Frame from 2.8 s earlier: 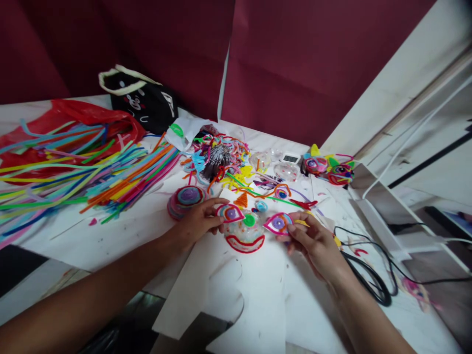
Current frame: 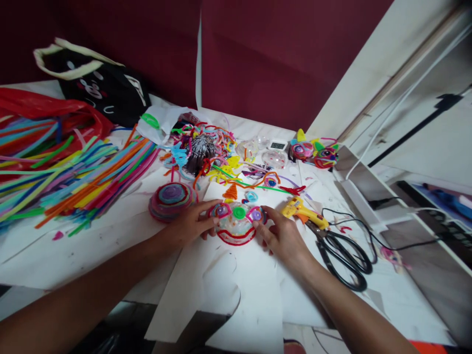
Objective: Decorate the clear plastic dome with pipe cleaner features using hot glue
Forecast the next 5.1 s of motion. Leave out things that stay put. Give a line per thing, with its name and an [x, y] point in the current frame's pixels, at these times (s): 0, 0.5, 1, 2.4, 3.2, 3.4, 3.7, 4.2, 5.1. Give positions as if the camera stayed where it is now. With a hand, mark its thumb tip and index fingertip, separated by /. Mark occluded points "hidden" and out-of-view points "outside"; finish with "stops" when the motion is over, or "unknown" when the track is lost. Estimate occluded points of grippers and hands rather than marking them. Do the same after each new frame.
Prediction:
clear plastic dome with green nose and red mouth: [236, 224] [236, 224] [236, 224] [235, 225] [243, 196] [248, 193] [252, 187] [255, 187] [256, 185]
pink-rimmed pipe cleaner eye: [255, 214] [254, 215] [254, 215] [254, 219] [264, 189] [268, 186] [273, 180] [276, 180] [278, 180]
pink-rimmed pipe cleaner eye: [220, 210] [221, 210] [224, 211] [221, 215] [228, 180] [233, 176] [236, 171] [241, 171] [244, 173]
left hand: [223, 220]/[222, 203] [223, 220]/[228, 201] [223, 221]/[231, 203] [228, 224]/[231, 205] [231, 190]/[234, 173] [237, 185]/[239, 169] [239, 180]/[242, 165] [247, 181]/[247, 164] [251, 178]/[249, 165]
right hand: [256, 223]/[257, 210] [254, 223]/[254, 210] [253, 223]/[252, 211] [251, 229]/[254, 215] [261, 198]/[263, 184] [266, 189]/[266, 181] [271, 182]/[271, 179] [276, 180]/[273, 179] [280, 183]/[276, 178]

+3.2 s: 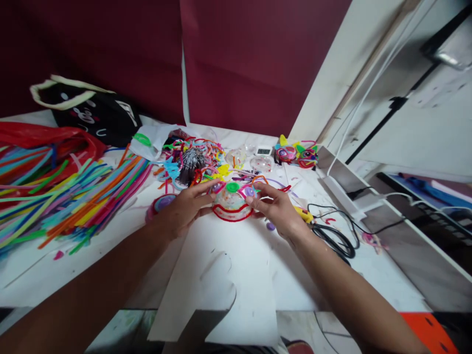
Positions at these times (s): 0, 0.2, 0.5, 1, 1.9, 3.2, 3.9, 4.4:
clear plastic dome with green nose and red mouth: [232, 200] [236, 196] [239, 190] [242, 190] [243, 189] [249, 162] stops
pink-rimmed pipe cleaner eye: [249, 191] [252, 188] [256, 182] [259, 182] [260, 182] [266, 153] stops
pink-rimmed pipe cleaner eye: [217, 187] [221, 183] [223, 178] [227, 178] [231, 179] [235, 148] stops
left hand: [220, 195]/[222, 180] [225, 190]/[226, 176] [226, 185]/[228, 172] [233, 185]/[233, 171] [237, 183]/[235, 171] [239, 155]/[240, 141] [239, 157]/[236, 138] [238, 158]/[234, 136]
right hand: [245, 199]/[249, 187] [249, 191]/[251, 184] [253, 184]/[255, 182] [257, 182]/[257, 182] [261, 184]/[260, 181] [267, 155]/[268, 151] stops

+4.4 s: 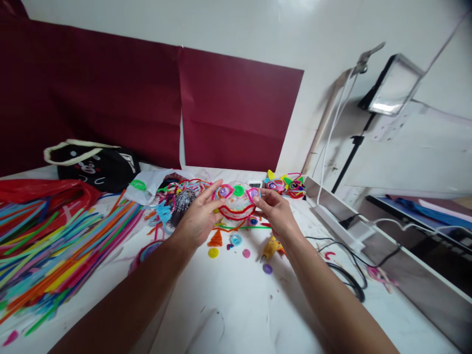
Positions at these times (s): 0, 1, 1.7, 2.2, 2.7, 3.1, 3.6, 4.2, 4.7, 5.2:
clear plastic dome with green nose and red mouth: [237, 203] [238, 201] [240, 201] [238, 206] [241, 197] [246, 185] [256, 196] [240, 192] [235, 197] [243, 193]
pink-rimmed pipe cleaner eye: [254, 194] [254, 194] [257, 195] [256, 198] [260, 193] [271, 192] [298, 207] [265, 206] [257, 211] [267, 192]
pink-rimmed pipe cleaner eye: [223, 192] [224, 191] [225, 192] [225, 196] [225, 192] [227, 193] [223, 214] [206, 200] [202, 199] [218, 190]
left hand: [227, 200]/[223, 180] [227, 199]/[223, 185] [228, 199]/[224, 185] [228, 204]/[228, 190] [230, 199]/[224, 180] [226, 200]/[210, 161] [221, 217]/[203, 153] [223, 203]/[212, 166] [222, 193]/[221, 172] [227, 200]/[228, 175]
right hand: [253, 196]/[255, 192] [255, 195]/[255, 195] [257, 197]/[258, 193] [256, 199]/[258, 195] [259, 197]/[262, 188] [269, 198]/[277, 177] [283, 208]/[305, 184] [264, 219]/[293, 174] [254, 224]/[280, 177] [265, 199]/[273, 178]

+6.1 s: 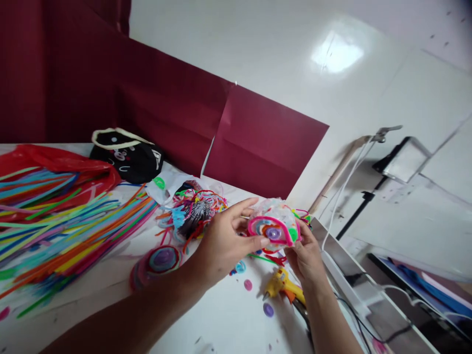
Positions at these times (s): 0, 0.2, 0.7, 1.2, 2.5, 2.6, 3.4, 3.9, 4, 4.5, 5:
clear plastic dome with green nose and red mouth: [276, 222] [274, 225] [272, 226] [271, 223] [272, 228] [271, 228] [264, 229] [264, 228] [264, 227] [263, 229] [257, 238]
pink-rimmed pipe cleaner eye: [299, 231] [297, 230] [293, 227] [292, 226] hidden hidden [284, 229] [285, 226] [284, 226] [283, 230] [274, 244]
pink-rimmed pipe cleaner eye: [270, 231] [267, 235] [268, 228] [277, 221] [272, 237] [271, 236] [262, 216] [263, 211] [263, 212] [257, 216] [247, 230]
left hand: [274, 242]/[260, 200] [281, 249]/[268, 211] [273, 240]/[271, 213] [270, 231]/[272, 211] [276, 247]/[256, 203] [274, 244]/[255, 202] [257, 226]/[252, 202] [249, 221]/[247, 212] [249, 221]/[246, 213] [245, 225]/[251, 208] [243, 237]/[246, 216]
right hand: [291, 238]/[290, 218] [288, 240]/[289, 220] [289, 235]/[287, 219] [292, 232]/[291, 216] [280, 242]/[279, 224] [281, 241]/[278, 224] [283, 232]/[280, 223] [286, 230]/[283, 225] [287, 230]/[283, 225] [284, 235]/[281, 226] [275, 248]/[278, 234]

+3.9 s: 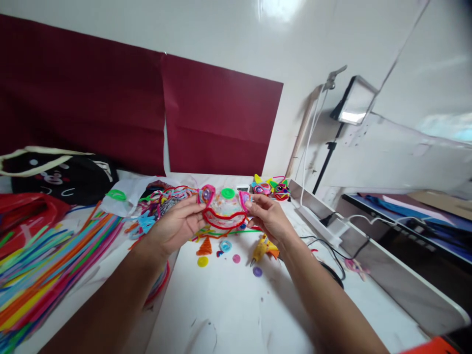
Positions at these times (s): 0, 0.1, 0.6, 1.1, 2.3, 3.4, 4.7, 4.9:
clear plastic dome with green nose and red mouth: [225, 209] [225, 208] [225, 211] [224, 220] [222, 249] [225, 250] [219, 228] [219, 228]
pink-rimmed pipe cleaner eye: [246, 201] [245, 201] [245, 205] [240, 221] [241, 246] [241, 245] [235, 220] [234, 219]
pink-rimmed pipe cleaner eye: [206, 196] [207, 196] [205, 202] [204, 219] [204, 253] [218, 277] stops
left hand: [208, 208]/[203, 200] [209, 208]/[203, 201] [207, 213]/[211, 194] [210, 224]/[212, 202] [211, 255]/[210, 231] [227, 250]/[221, 228] [225, 218]/[218, 205] [224, 218]/[220, 207]
right hand: [246, 204]/[246, 200] [246, 204]/[246, 200] [244, 210]/[244, 201] [239, 225]/[244, 210] [240, 255]/[244, 232] [241, 252]/[242, 236] [240, 221]/[236, 211] [241, 221]/[237, 212]

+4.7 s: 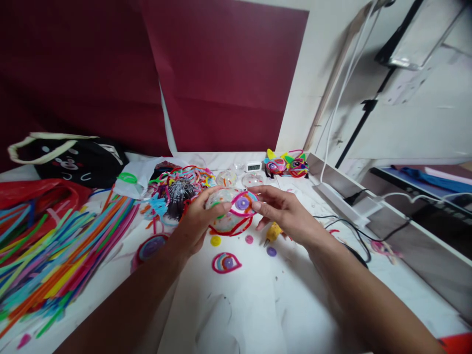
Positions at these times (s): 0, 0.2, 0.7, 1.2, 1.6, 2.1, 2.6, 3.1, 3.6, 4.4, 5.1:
clear plastic dome with green nose and red mouth: [227, 211] [227, 211] [229, 214] [227, 213] [229, 223] [232, 256] [229, 247] [231, 244] [232, 240] [232, 240] hidden
pink-rimmed pipe cleaner eye: [244, 204] [243, 202] [242, 204] [242, 206] [245, 221] [254, 260] [252, 255] [252, 255] [250, 259] [244, 256] [239, 251]
yellow hot glue gun: [277, 231] [277, 231] [277, 231] [277, 231] [277, 231] [277, 231] [277, 231] [277, 231] [277, 231] [274, 226] [271, 213]
left hand: [232, 202]/[225, 186] [232, 202]/[227, 188] [232, 204]/[234, 192] [230, 204]/[228, 188] [233, 219]/[231, 197] [241, 254]/[236, 231] [236, 246]/[237, 228] [258, 262]/[252, 249] [258, 263]/[252, 252] [247, 260]/[248, 251] [240, 253]/[240, 246]
right hand: [250, 205]/[245, 193] [251, 205]/[246, 194] [251, 212]/[250, 200] [255, 205]/[249, 197] [275, 211]/[268, 207] [265, 269]/[269, 264] [262, 262]/[265, 259] [265, 264]/[264, 264] [318, 239]/[312, 231] [289, 225]/[283, 217] [296, 218]/[300, 201]

